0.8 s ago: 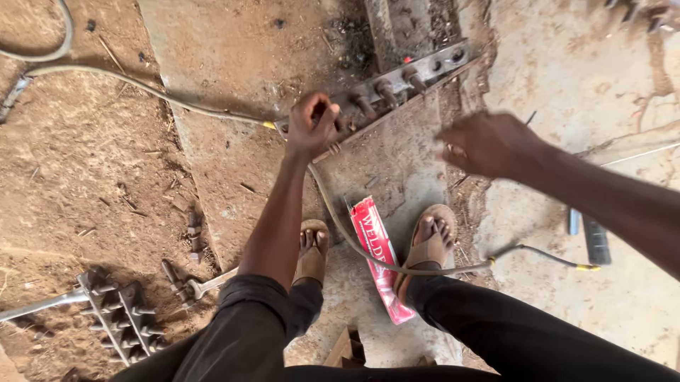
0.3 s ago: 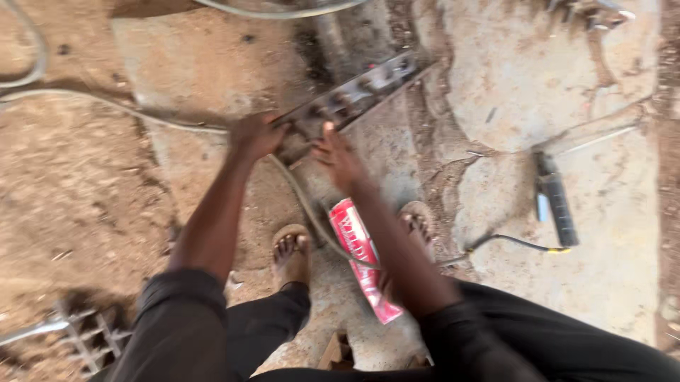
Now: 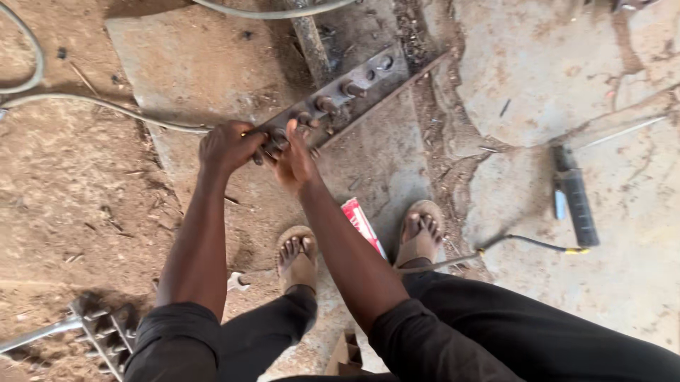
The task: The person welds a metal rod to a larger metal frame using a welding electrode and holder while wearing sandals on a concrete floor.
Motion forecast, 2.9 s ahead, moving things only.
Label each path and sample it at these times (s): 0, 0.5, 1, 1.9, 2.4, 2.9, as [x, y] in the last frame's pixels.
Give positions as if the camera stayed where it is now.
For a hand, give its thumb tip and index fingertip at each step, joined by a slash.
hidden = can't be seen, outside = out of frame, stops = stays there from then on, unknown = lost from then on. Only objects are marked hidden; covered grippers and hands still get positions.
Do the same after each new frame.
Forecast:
metal bar with protruding pegs: [327, 102] [283, 108] [292, 110] [323, 105] [328, 107] [342, 109]
left hand: [262, 136]/[257, 139] [236, 127]/[242, 135] [254, 125]/[252, 136] [240, 108]/[232, 132] [241, 107]/[227, 129] [257, 113]/[247, 137]
right hand: [294, 124]/[273, 130] [259, 111]/[252, 114] [274, 108]/[271, 111] [269, 112]/[265, 111] [269, 116]/[269, 113] [281, 119]/[281, 118]

